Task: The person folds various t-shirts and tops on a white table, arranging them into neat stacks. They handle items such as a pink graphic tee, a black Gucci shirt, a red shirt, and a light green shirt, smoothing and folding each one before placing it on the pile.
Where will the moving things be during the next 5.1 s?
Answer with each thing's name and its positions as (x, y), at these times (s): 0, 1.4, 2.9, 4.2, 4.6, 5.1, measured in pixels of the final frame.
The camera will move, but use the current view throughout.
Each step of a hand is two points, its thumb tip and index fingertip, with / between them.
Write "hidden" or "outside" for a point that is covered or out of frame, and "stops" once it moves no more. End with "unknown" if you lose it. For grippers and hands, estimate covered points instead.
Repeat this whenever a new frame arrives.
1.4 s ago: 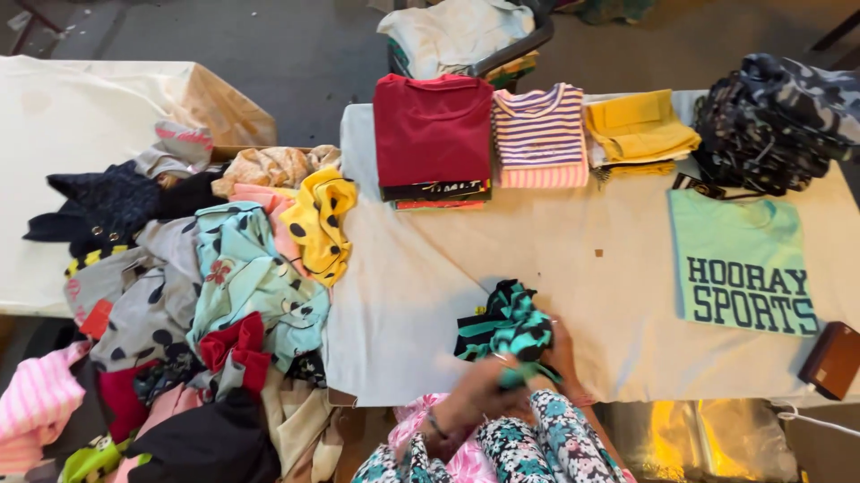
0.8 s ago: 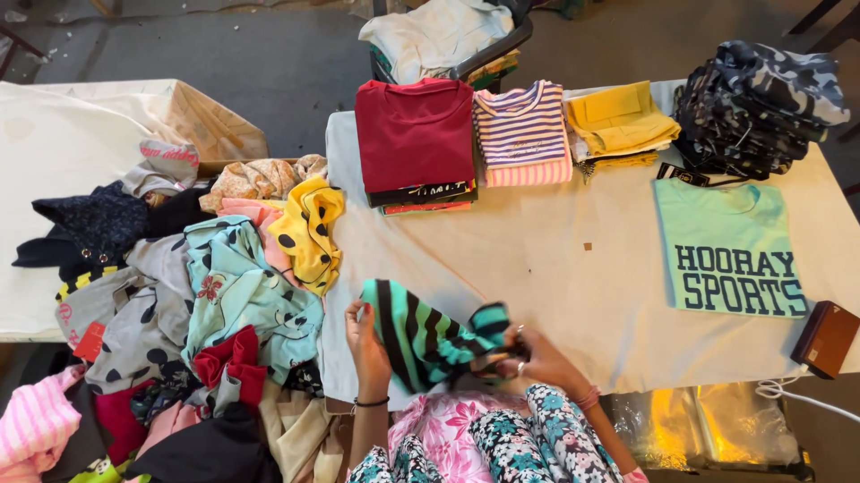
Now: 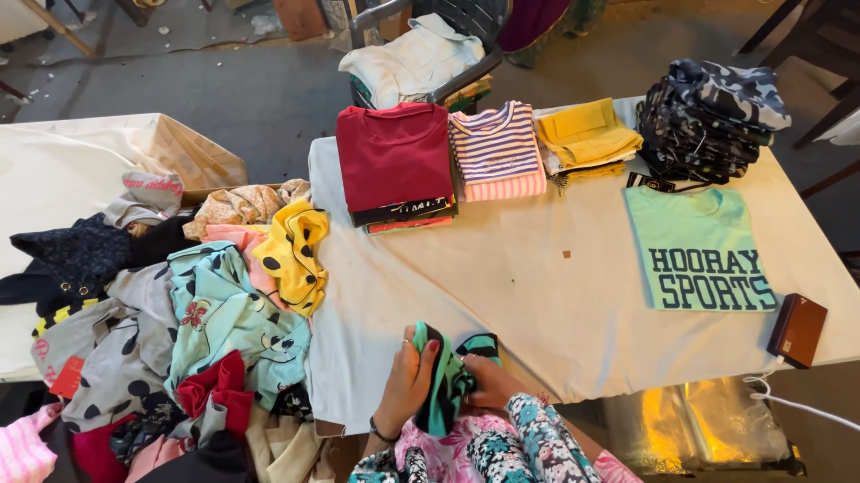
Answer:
green and black striped t-shirt: (450, 376) (474, 281) (475, 297) stops
left hand: (430, 344)/(427, 341) (410, 324)/(394, 328) (309, 425)/(313, 424) (311, 417)/(305, 434) (377, 449)/(338, 453) (362, 427)/(341, 431)
right hand: (466, 400)/(456, 368) (552, 349)/(552, 333) (572, 378)/(582, 361) (558, 361)/(555, 343) (555, 371)/(566, 330) (553, 379)/(564, 339)

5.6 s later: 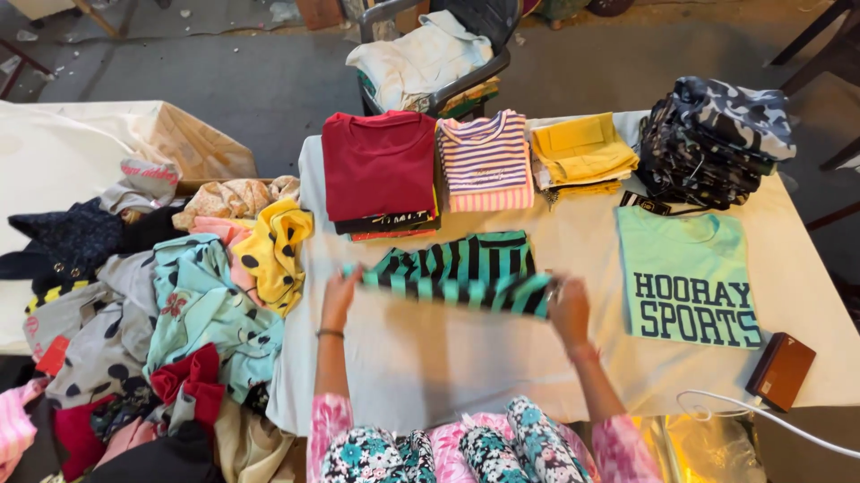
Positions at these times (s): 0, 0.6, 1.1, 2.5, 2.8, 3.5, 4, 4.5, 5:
green and black striped t-shirt: (457, 278) (450, 293) (449, 316) (435, 312) (440, 303) (441, 306) (446, 320) (450, 313) (449, 314)
left hand: (360, 270)/(361, 274) (362, 340)/(354, 340) (359, 378)/(346, 376) (376, 270)/(369, 259) (362, 255)/(357, 252) (404, 292)/(377, 272) (382, 342)/(361, 322) (374, 385)/(349, 370) (360, 380)/(365, 395)
right hand: (549, 288)/(551, 278) (560, 356)/(552, 339) (552, 390)/(541, 378) (494, 229)/(504, 220) (516, 219)/(520, 215) (490, 272)/(503, 245) (515, 345)/(526, 315) (539, 371)/(561, 355) (546, 372)/(543, 382)

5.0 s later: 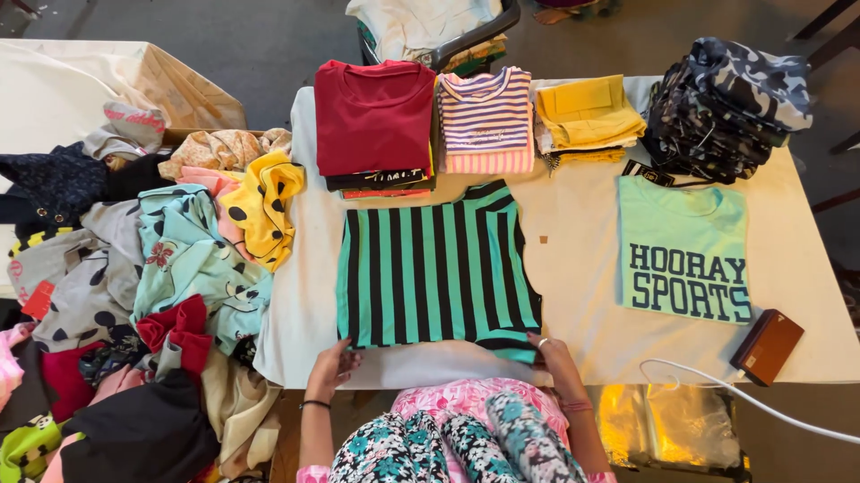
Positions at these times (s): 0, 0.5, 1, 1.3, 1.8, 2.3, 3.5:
left hand: (348, 336)/(353, 351) (349, 297)/(351, 294) (416, 310)/(392, 282) (382, 305)/(351, 285) (359, 300)/(347, 310) (346, 313)/(332, 314) (362, 226)/(354, 212)
right hand: (532, 334)/(529, 344) (542, 293)/(530, 290) (491, 309)/(498, 275) (502, 302)/(515, 273) (523, 297)/(538, 300) (533, 311)/(550, 307) (495, 194)/(500, 186)

